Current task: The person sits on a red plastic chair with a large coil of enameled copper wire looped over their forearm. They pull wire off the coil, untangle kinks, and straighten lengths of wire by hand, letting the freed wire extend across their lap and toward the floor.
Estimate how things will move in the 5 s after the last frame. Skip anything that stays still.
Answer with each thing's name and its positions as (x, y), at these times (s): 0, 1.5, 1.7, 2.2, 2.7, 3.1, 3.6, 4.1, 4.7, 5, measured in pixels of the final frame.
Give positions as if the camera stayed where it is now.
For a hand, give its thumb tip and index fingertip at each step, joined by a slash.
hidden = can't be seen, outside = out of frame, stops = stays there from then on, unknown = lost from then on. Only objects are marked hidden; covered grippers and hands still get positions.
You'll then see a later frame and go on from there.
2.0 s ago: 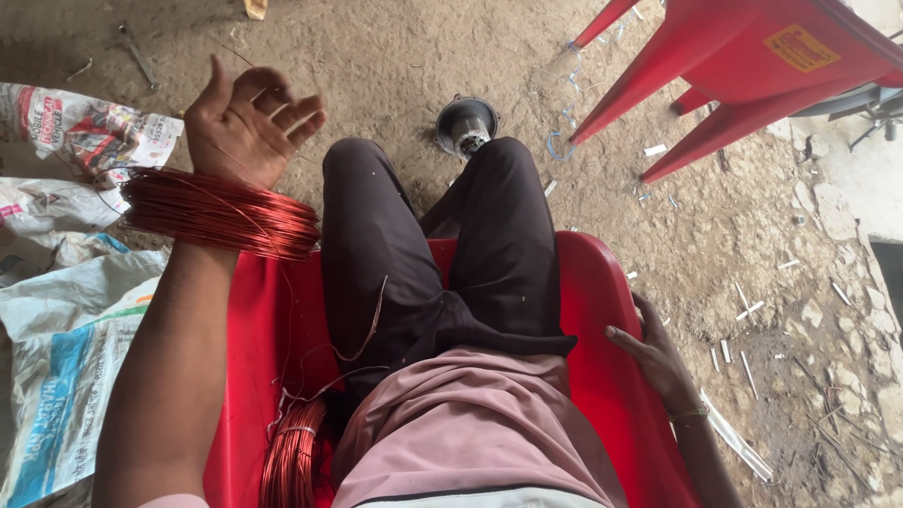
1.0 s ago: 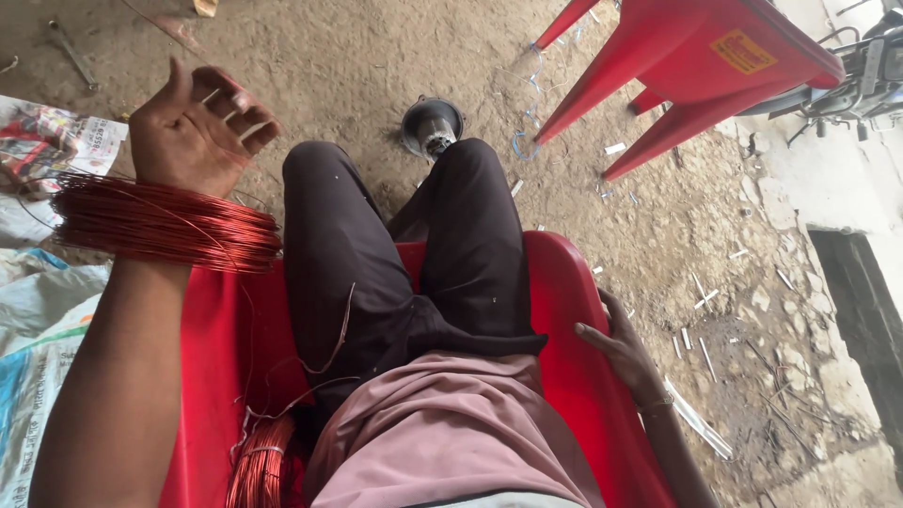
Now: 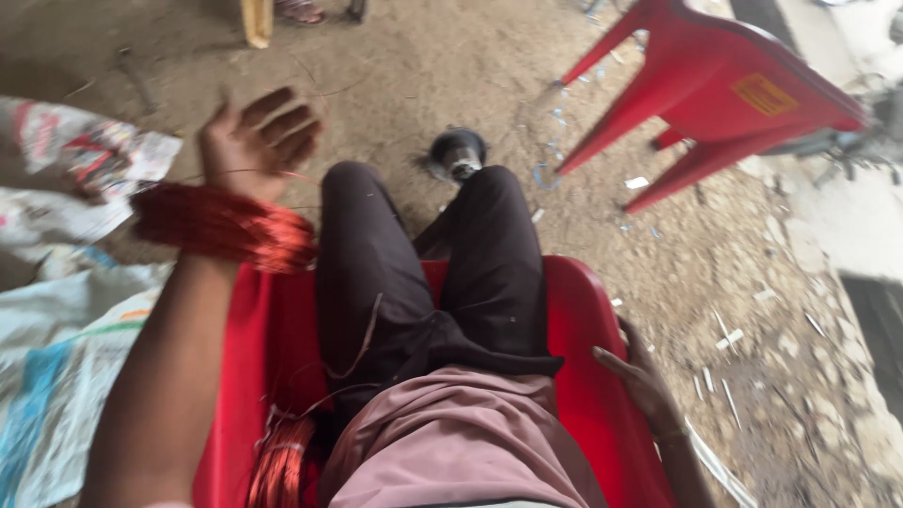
large copper wire coil: (223, 229) (221, 223) (223, 224) (220, 224) (221, 227) (221, 226) (223, 227) (230, 228) (241, 229) (247, 231)
left hand: (221, 85)/(288, 91) (220, 88)/(284, 115) (219, 91)/(282, 117) (218, 96)/(280, 127) (212, 103)/(267, 119) (217, 104)/(270, 113) (222, 106)/(274, 114) (256, 102)/(305, 115) (318, 126)/(354, 162) (300, 121)/(321, 169)
right hand: (598, 349)/(611, 316) (595, 349)/(609, 317) (595, 349)/(608, 316) (594, 349)/(607, 315) (594, 352)/(603, 315) (595, 352)/(605, 317) (593, 351)/(608, 314) (346, 185)/(350, 135) (392, 122)/(385, 125) (399, 126)/(408, 98)

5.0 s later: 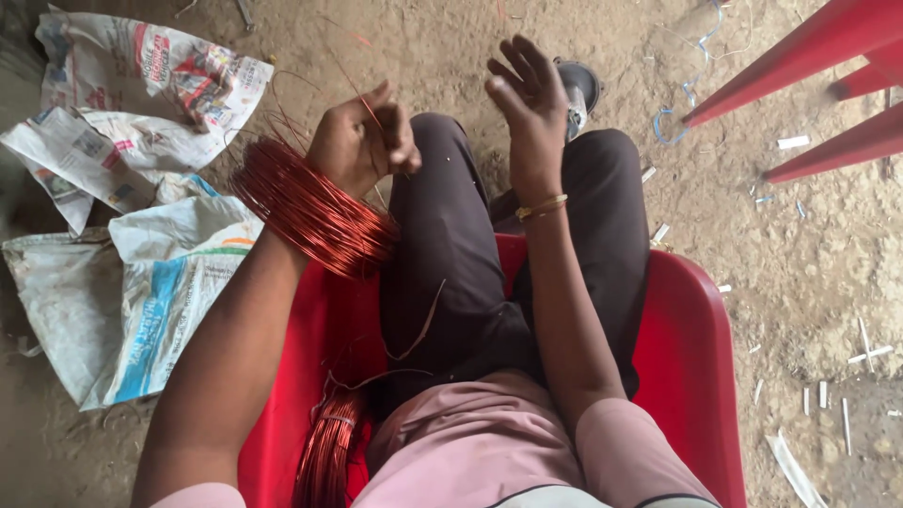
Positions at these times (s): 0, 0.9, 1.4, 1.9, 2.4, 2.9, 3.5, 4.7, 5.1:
large copper wire coil: (313, 206) (310, 207) (312, 207) (321, 209) (324, 102) (432, 46) (419, 109) stops
left hand: (375, 80)/(395, 140) (346, 55)/(401, 66) (351, 52)/(411, 66) (370, 59)/(424, 123) outside outside (462, 6)/(505, 8) (462, 25)/(503, 33) (466, 28)/(506, 33)
right hand: (492, 84)/(508, 47) (426, 129)/(412, 101) (416, 144)/(412, 133) (493, 81)/(509, 26) (488, 41)/(474, 20) outside (509, 13)/outside (496, 23)/(482, 22) (488, 50)/(480, 34)

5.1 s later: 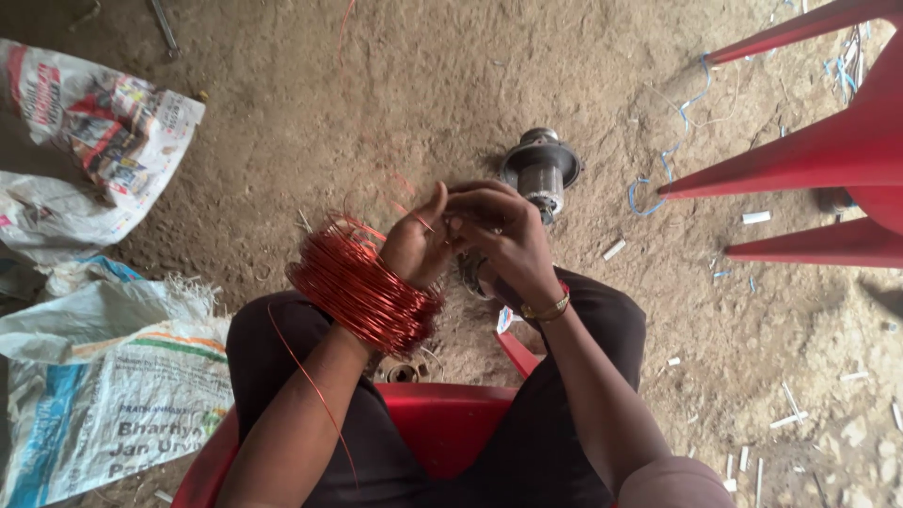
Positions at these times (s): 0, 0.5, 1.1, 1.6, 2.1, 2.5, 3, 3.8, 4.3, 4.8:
large copper wire coil: (365, 288) (368, 287) (402, 281) (401, 277) (373, 282) (367, 284) (367, 291) (359, 290) stops
left hand: (432, 181)/(480, 189) (450, 198)/(478, 197) (402, 185)/(459, 184) (373, 169)/(429, 167) (362, 159)/(432, 153) (382, 168)/(441, 163) (363, 160)/(435, 160) (394, 172)/(436, 163) (370, 170)/(406, 189) (367, 164)/(413, 167)
right hand: (456, 228)/(448, 203) (457, 224)/(458, 198) (452, 214)/(457, 193) (453, 185)/(449, 169) (494, 168)/(508, 144) (426, 225)/(418, 208) (448, 213)/(452, 177) (437, 221)/(456, 172) (441, 206)/(446, 179) (451, 193)/(456, 177)

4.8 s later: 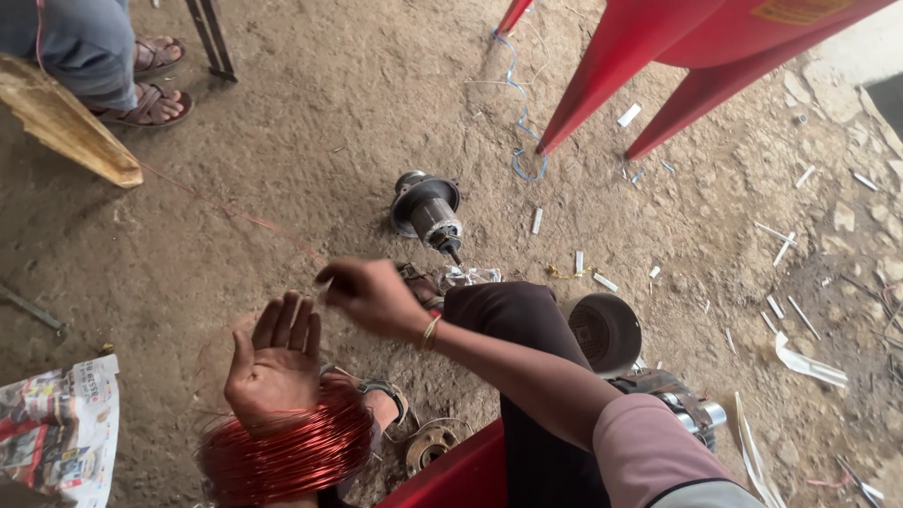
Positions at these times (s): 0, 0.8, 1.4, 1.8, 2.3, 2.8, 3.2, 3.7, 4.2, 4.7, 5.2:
left hand: (232, 331)/(275, 304) (225, 336)/(276, 330) (235, 326)/(288, 324) (304, 322)/(357, 341) (260, 321)/(309, 325) (286, 318)/(326, 335) (281, 318)/(330, 319) (277, 316)/(326, 313) (244, 328)/(310, 321) (235, 336)/(304, 307) (231, 335)/(284, 300)
right hand: (322, 301)/(321, 283) (318, 317)/(311, 309) (335, 322)/(324, 311) (336, 285)/(336, 236) (324, 297)/(313, 292) (328, 355)/(319, 323) (330, 359)/(325, 324) (340, 345)/(325, 317) (347, 273)/(344, 273) (348, 272)/(343, 271) (332, 304)/(322, 271)

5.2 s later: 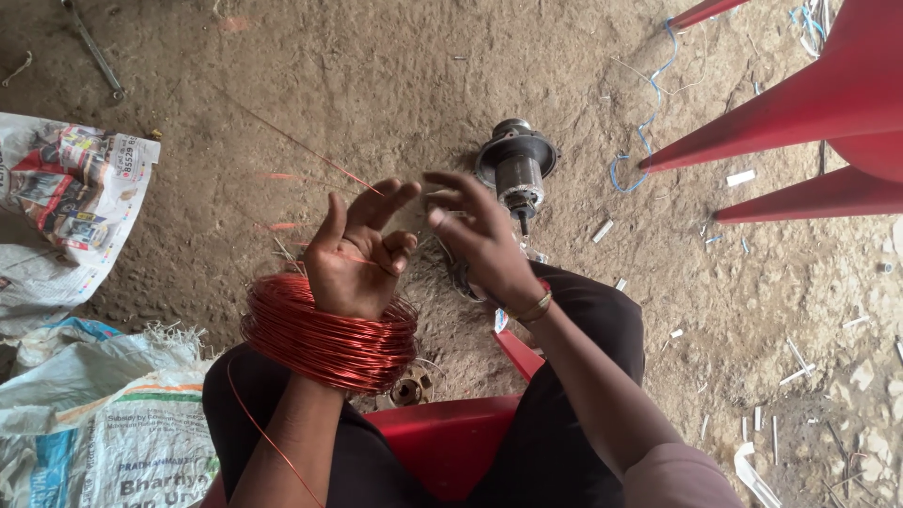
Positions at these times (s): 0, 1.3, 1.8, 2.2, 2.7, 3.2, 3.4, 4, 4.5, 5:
left hand: (326, 193)/(391, 186) (321, 190)/(390, 196) (334, 192)/(391, 208) (338, 196)/(387, 210) (317, 183)/(388, 168) (319, 186)/(405, 190) (324, 188)/(396, 211) (315, 186)/(386, 168) (342, 189)/(395, 220) (346, 187)/(374, 248)
right hand: (434, 215)/(432, 176) (427, 235)/(424, 210) (433, 222)/(430, 197) (431, 226)/(427, 202) (419, 230)/(411, 193) (444, 207)/(439, 186) (441, 209)/(434, 191) (430, 221)/(425, 180) (434, 211)/(433, 178) (434, 215)/(419, 206)

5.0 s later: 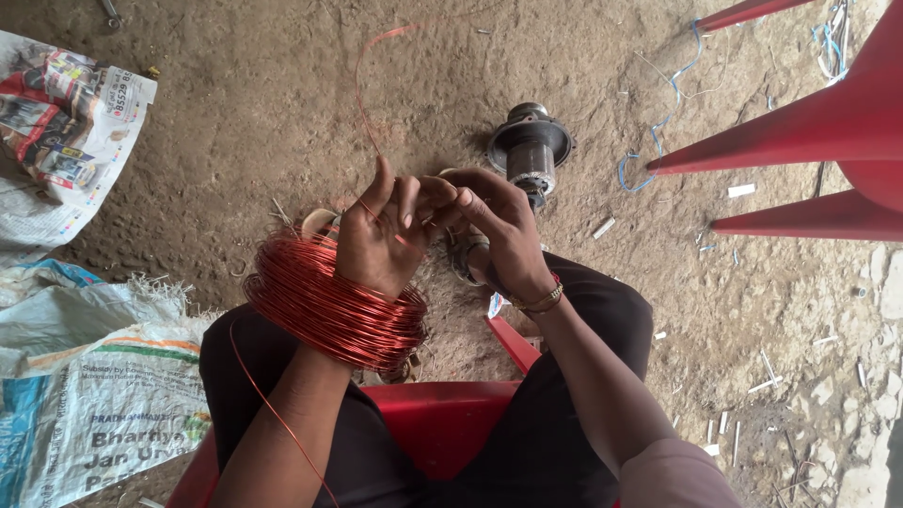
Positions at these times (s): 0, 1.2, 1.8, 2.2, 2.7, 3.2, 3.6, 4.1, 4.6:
right hand: (460, 195)/(442, 183) (469, 185)/(439, 179) (455, 197)/(433, 184) (443, 205)/(424, 188) (434, 210)/(417, 193) (426, 216)/(415, 195) (421, 220)/(413, 207) (424, 217)/(416, 210) (416, 225)/(419, 224)

